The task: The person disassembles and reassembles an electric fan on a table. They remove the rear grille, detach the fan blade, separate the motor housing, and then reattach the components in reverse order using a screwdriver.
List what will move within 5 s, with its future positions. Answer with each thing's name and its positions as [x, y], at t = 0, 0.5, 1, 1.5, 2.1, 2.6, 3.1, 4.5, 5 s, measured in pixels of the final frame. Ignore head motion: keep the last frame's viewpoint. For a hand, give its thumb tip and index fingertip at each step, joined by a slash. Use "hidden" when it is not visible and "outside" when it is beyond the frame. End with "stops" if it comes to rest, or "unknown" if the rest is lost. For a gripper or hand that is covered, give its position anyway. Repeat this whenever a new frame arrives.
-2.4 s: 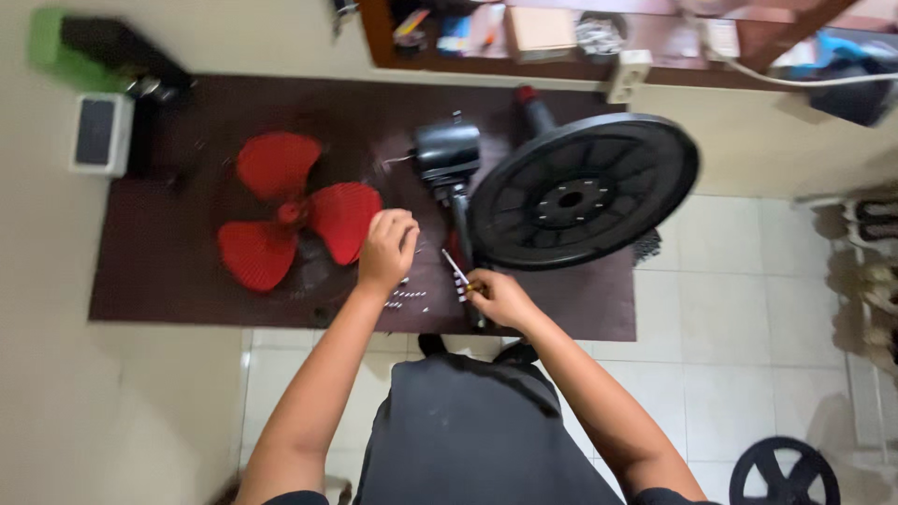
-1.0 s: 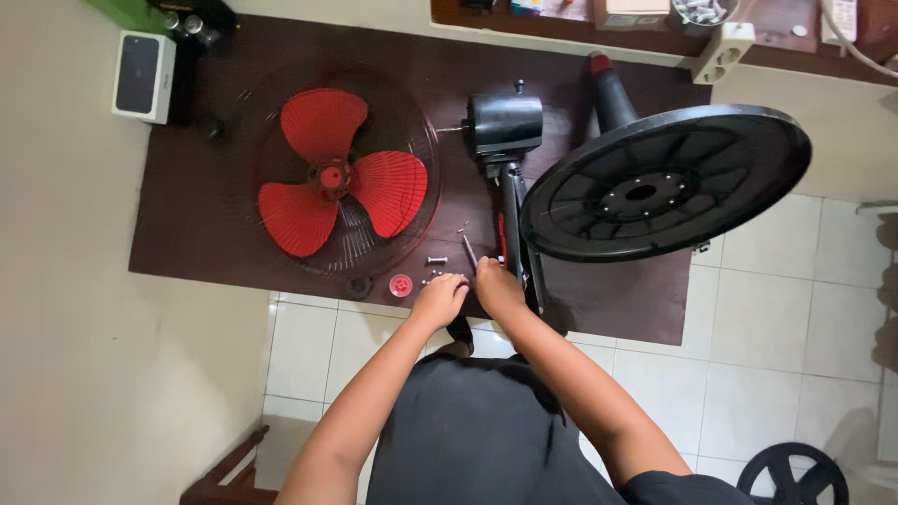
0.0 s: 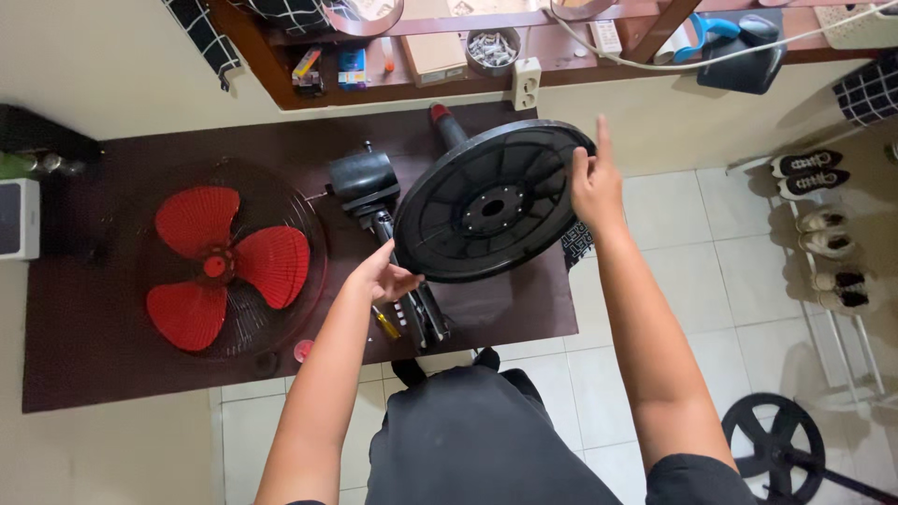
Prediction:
black round fan base with red-collared pole: [494, 199] [516, 230] [541, 303] [576, 353] outside outside outside outside outside
left hand: [395, 234]/[416, 279] [420, 271]/[409, 289] [458, 348]/[455, 348] [490, 302]/[464, 244] [629, 425]/[612, 391] outside [670, 471]/[652, 484] [596, 455]/[599, 418] [599, 446]/[600, 417]
right hand: [577, 153]/[599, 126] [633, 176]/[617, 175] [630, 334]/[636, 306] [641, 423]/[650, 399] [671, 489]/[743, 471] outside outside [626, 481]/[641, 461] [626, 496]/[645, 470]

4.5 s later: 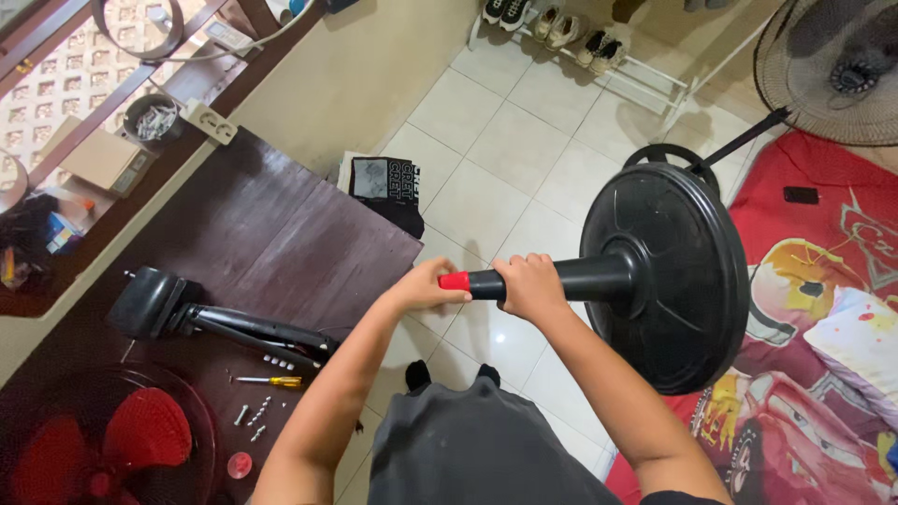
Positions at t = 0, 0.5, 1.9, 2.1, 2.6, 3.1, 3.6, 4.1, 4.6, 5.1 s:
black round fan base with red-collared pole: [643, 278] [641, 288] [658, 279] [654, 288] [655, 288] [666, 303] [653, 309] [662, 314] [655, 316] [644, 316]
left hand: [468, 300]/[457, 276] [461, 292]/[449, 275] [455, 279]/[451, 272] [459, 289]/[455, 268] [445, 281]/[444, 267] [389, 257]/[389, 244] [444, 267]/[447, 262] [409, 257]/[415, 247] [455, 268]/[457, 260] [468, 271]/[463, 265]
right hand: [507, 294]/[499, 272] [509, 303]/[503, 274] [520, 295]/[511, 273] [517, 300]/[513, 274] [519, 294]/[516, 269] [533, 297]/[533, 272] [520, 298]/[523, 273] [530, 299]/[532, 276] [520, 303]/[524, 277] [514, 300]/[518, 276]

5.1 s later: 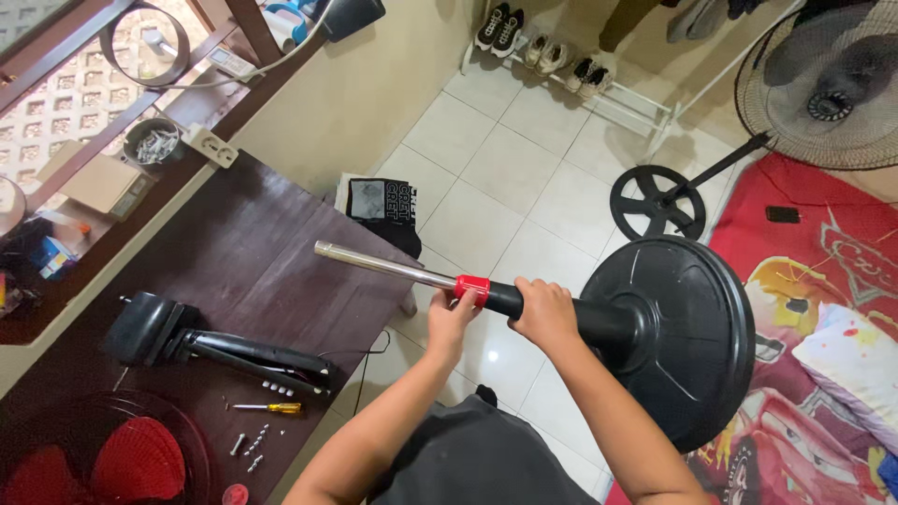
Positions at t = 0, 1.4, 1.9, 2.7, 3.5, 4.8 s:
black round fan base with red-collared pole: [645, 337] [661, 319] [658, 313] [656, 314] [657, 336] [665, 266]
left hand: [470, 289]/[464, 283] [460, 314]/[462, 295] [470, 332]/[466, 310] [459, 325]/[461, 307] [467, 299]/[472, 289] [470, 338]/[467, 332]
right hand: [515, 319]/[520, 295] [522, 315]/[514, 295] [518, 318]/[511, 300] [512, 325]/[507, 300] [518, 325]/[519, 305] [518, 294]/[511, 281]

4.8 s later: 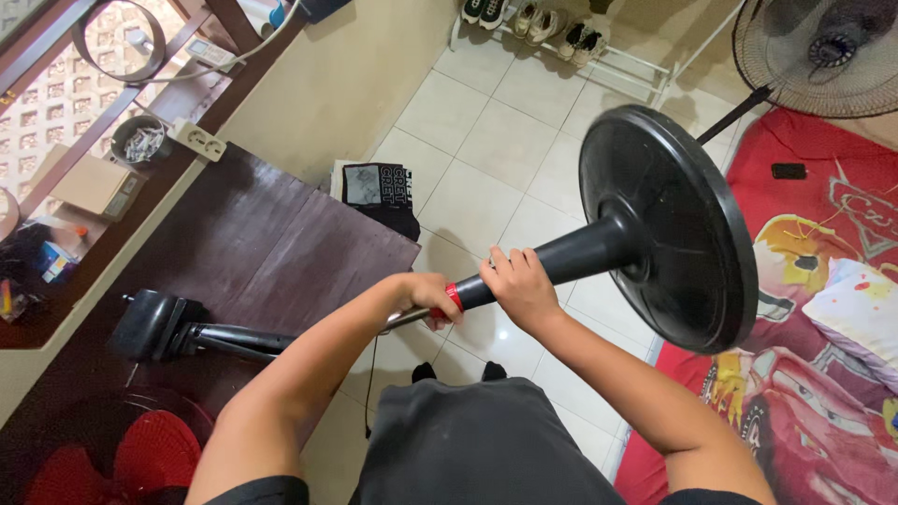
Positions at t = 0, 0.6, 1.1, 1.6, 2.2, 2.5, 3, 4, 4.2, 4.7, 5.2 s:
black round fan base with red-collared pole: [645, 234] [641, 269] [642, 293] [606, 277] [565, 291] [570, 291] [560, 313] [441, 278] [405, 280] [371, 270] [363, 266]
left hand: [458, 325]/[456, 319] [445, 273]/[446, 261] [456, 260]/[458, 257] [412, 264]/[365, 262] [474, 238]/[455, 222] [468, 225]/[459, 224] [467, 232]/[456, 229] [479, 257]/[469, 236] [435, 261]/[428, 252] [396, 286]/[388, 263] [398, 291]/[384, 268]
right hand: [500, 275]/[492, 263] [495, 276]/[491, 264] [502, 297]/[500, 275] [504, 291]/[504, 265] [471, 275]/[485, 243] [473, 270]/[479, 239] [470, 290]/[470, 252] [478, 259]/[467, 221] [442, 262]/[425, 235] [393, 273]/[388, 261] [391, 269]/[383, 261]

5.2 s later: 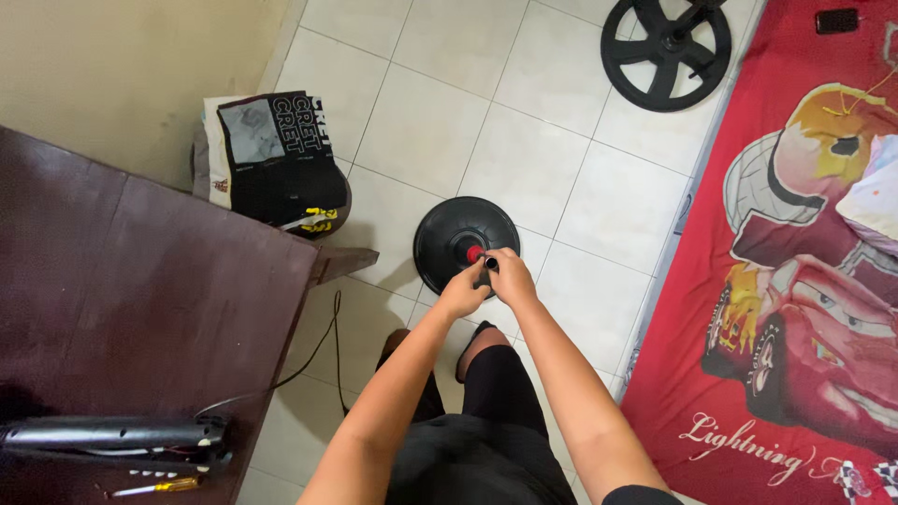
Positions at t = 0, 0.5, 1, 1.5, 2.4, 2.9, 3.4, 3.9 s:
black round fan base with red-collared pole: [467, 248] [526, 320] stops
black fan motor housing with control column: [21, 438] [21, 438] [21, 438] [21, 438] [21, 438] [255, 202] [234, 189] [221, 191]
left hand: [486, 289]/[480, 257] [474, 280]/[465, 254] [444, 277]/[448, 264] [387, 287]/[389, 275] [369, 278]/[364, 274] [375, 269]/[371, 270] [382, 266]/[374, 266] [373, 263]/[366, 263]
right hand: [492, 266]/[488, 253] [495, 253]/[494, 231] [456, 261]/[447, 245] [426, 263]/[414, 252] [401, 264]/[395, 244] [382, 280]/[376, 245] [376, 278]/[368, 236] [378, 272]/[376, 251]

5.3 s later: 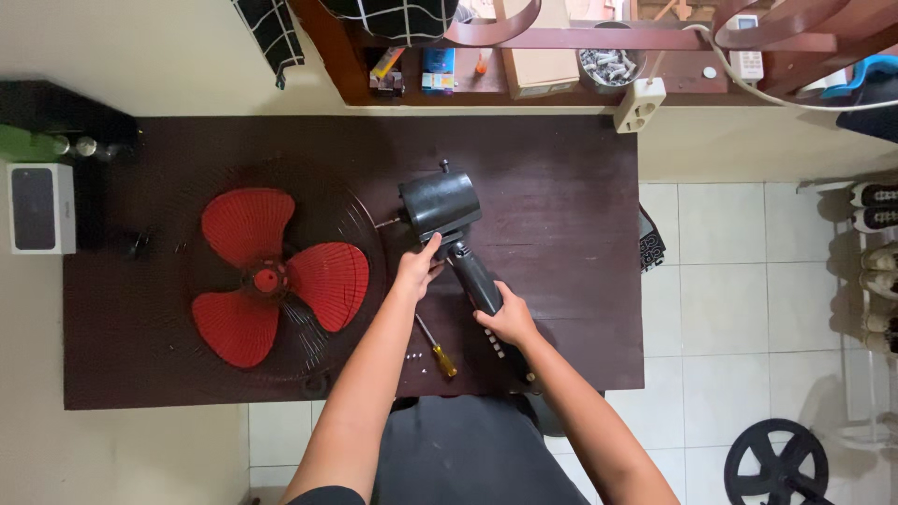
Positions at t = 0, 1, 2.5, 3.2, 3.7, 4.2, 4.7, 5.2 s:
black fan motor housing with control column: [456, 250] [452, 249] [470, 315] [459, 364] [469, 369] stops
left hand: [438, 239]/[438, 242] [436, 243]/[436, 236] [451, 293]/[454, 274] [445, 321]/[432, 290] [459, 338]/[441, 316] [457, 338]/[430, 314] [463, 331]/[442, 312] [459, 328]/[449, 313]
right hand: [476, 314]/[489, 282] [476, 314]/[486, 284] [477, 355]/[491, 307] [479, 407]/[488, 348] [494, 404]/[497, 350] [493, 402]/[495, 355] [493, 388]/[485, 349] [485, 398]/[485, 366]

